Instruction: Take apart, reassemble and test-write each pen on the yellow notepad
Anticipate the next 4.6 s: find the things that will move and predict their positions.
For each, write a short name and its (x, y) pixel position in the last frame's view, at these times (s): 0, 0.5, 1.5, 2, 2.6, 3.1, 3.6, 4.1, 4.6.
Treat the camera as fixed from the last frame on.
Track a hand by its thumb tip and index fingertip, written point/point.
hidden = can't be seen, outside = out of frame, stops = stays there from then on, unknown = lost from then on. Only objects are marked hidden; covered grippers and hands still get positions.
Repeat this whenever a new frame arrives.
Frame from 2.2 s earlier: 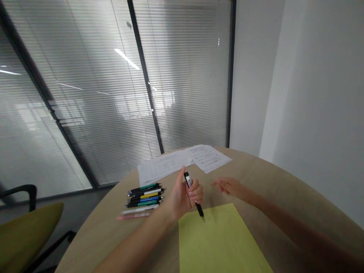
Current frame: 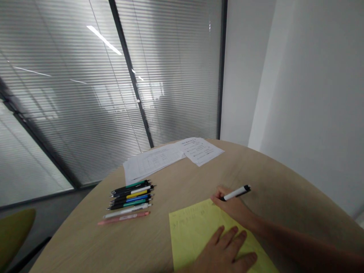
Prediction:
black and white pen: (233, 194) (233, 193) (234, 192) (244, 185) (222, 200) (213, 195) (209, 186) (207, 191) (206, 190)
yellow notepad: (210, 238) (210, 238) (210, 238) (214, 248) (221, 266) stops
right hand: (214, 197)/(219, 202) (214, 199)/(220, 203) (213, 197)/(219, 202) (218, 184)/(221, 190) (221, 195)/(211, 190) (219, 193)/(213, 193) (217, 192)/(221, 194) (215, 195)/(219, 197) (215, 194)/(219, 197)

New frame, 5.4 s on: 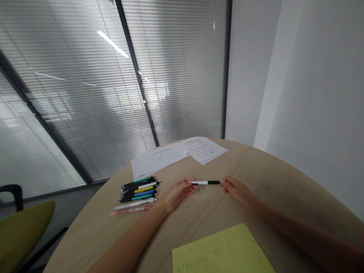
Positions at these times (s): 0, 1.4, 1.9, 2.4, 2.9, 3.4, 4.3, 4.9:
black and white pen: (204, 183) (175, 183) (171, 185) (171, 186) (182, 185) (205, 180) (205, 187) (207, 188)
small metal pen tip cone: hidden (185, 200) (181, 203) (181, 204) (195, 202) (224, 180) (224, 182) (225, 183)
left hand: (193, 184)/(194, 182) (166, 163)/(168, 170) (157, 161)/(161, 174) (163, 163)/(162, 175) (169, 164)/(173, 175) (198, 185)/(198, 180) (197, 185)/(197, 197) (199, 187)/(194, 202)
right hand: (222, 181)/(225, 190) (224, 177)/(219, 185) (223, 179)/(219, 186) (222, 180)/(218, 187) (214, 192)/(212, 196) (221, 180)/(220, 179) (224, 179)/(221, 177) (223, 179)/(220, 180)

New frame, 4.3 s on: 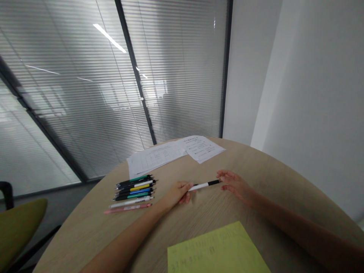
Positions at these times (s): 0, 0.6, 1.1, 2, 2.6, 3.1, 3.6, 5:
black and white pen: (202, 186) (203, 186) (204, 187) (204, 188) (199, 183) (195, 180) (196, 183) (193, 180)
small metal pen tip cone: (221, 180) (222, 182) (222, 183) (222, 183) (222, 180) (224, 176) hidden (215, 164)
left hand: (194, 184)/(194, 196) (195, 186)/(191, 200) (196, 186)/(192, 201) (195, 185)/(194, 198) (189, 179)/(188, 187) (185, 177)/(186, 185) (186, 178)/(186, 186) (183, 176)/(185, 184)
right hand: (220, 177)/(218, 175) (220, 177)/(216, 179) (220, 179)/(217, 178) (219, 179)/(220, 185) (219, 183)/(218, 177) (222, 179)/(220, 177) (222, 184)/(215, 185) (218, 166)/(212, 164)

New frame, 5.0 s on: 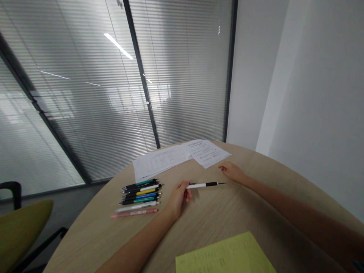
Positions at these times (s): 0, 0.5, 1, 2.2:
thin pen refill: (222, 184) (222, 184) (223, 185) (222, 176)
right hand: (224, 171)/(217, 169) (228, 183)/(222, 182) (230, 186)/(226, 185) (232, 175)/(227, 175)

